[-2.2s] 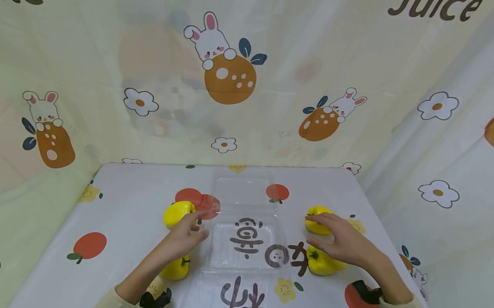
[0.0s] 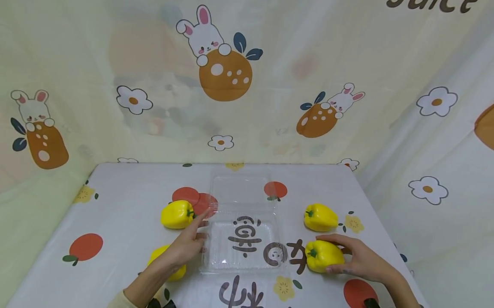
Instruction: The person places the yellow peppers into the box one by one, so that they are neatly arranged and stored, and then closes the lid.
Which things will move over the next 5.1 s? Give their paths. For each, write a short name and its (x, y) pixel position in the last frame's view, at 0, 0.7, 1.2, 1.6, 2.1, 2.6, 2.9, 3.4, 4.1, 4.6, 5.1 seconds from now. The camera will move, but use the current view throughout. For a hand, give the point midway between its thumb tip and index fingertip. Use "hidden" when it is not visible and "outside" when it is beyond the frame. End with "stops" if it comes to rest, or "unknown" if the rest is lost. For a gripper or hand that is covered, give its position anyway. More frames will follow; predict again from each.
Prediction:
yellow bell pepper: (324, 257) (324, 257) (324, 255) (322, 251) (319, 244) (312, 241) (307, 240) (297, 239) (282, 242) (276, 241) (269, 240)
right hand: (326, 249) (325, 248) (327, 246) (325, 242) (322, 236) (314, 233) (310, 232) (299, 231) (286, 234) (278, 234) (271, 233)

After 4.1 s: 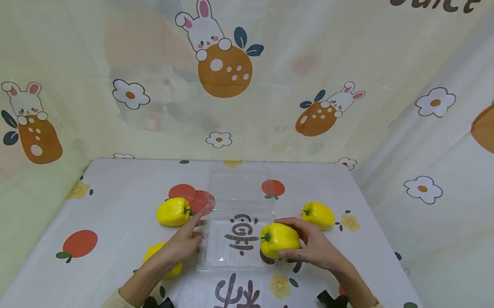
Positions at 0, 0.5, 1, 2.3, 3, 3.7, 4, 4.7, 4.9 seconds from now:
yellow bell pepper: (279, 241) (273, 240) (266, 239) (258, 249) stops
right hand: (283, 233) (276, 233) (269, 232) (259, 243) (260, 245) (268, 237) (283, 223) (317, 207) (320, 207)

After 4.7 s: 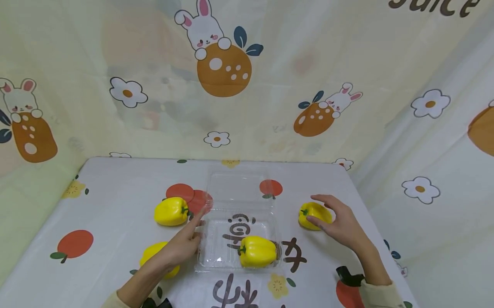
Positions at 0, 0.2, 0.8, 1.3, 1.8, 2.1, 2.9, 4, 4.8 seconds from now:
yellow bell pepper: (315, 216) (315, 216) (315, 216) (315, 216) (315, 216) (314, 216) (310, 214) (289, 215) (277, 218)
right hand: (315, 207) (317, 207) (322, 209) (321, 210) (320, 211) (321, 210) (316, 208) (295, 209) (285, 212)

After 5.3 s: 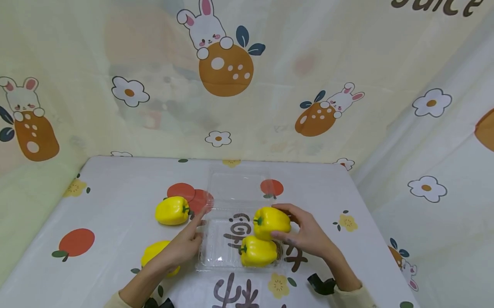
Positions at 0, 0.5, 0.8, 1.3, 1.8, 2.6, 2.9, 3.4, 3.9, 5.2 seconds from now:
yellow bell pepper: (272, 222) (268, 221) (265, 220) (263, 219) (261, 221) stops
right hand: (278, 217) (274, 215) (270, 214) (268, 215) (265, 216) stops

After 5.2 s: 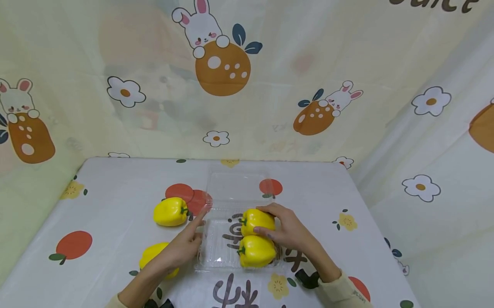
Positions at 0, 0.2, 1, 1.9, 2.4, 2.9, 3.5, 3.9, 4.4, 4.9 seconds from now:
right hand: (262, 217) (262, 217) (260, 219) (261, 219) (261, 218) (262, 220) (278, 219) (280, 224) (284, 228) (284, 231)

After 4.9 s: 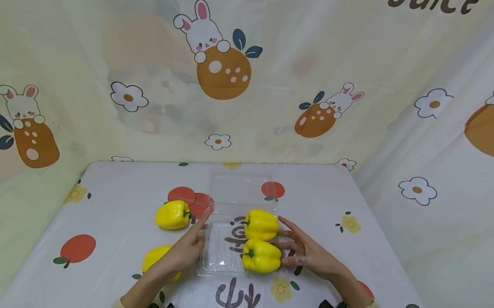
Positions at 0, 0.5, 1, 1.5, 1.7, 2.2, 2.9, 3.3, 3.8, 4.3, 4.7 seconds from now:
yellow bell pepper: (162, 264) (162, 264) (162, 264) (162, 264) (162, 264) (162, 264) (162, 264) (164, 263) (166, 264) (168, 257) (173, 252)
left hand: (217, 223) (217, 222) (213, 216) (209, 227) (206, 234) (194, 241) (181, 258) (181, 256) (182, 256) (183, 248) (190, 245)

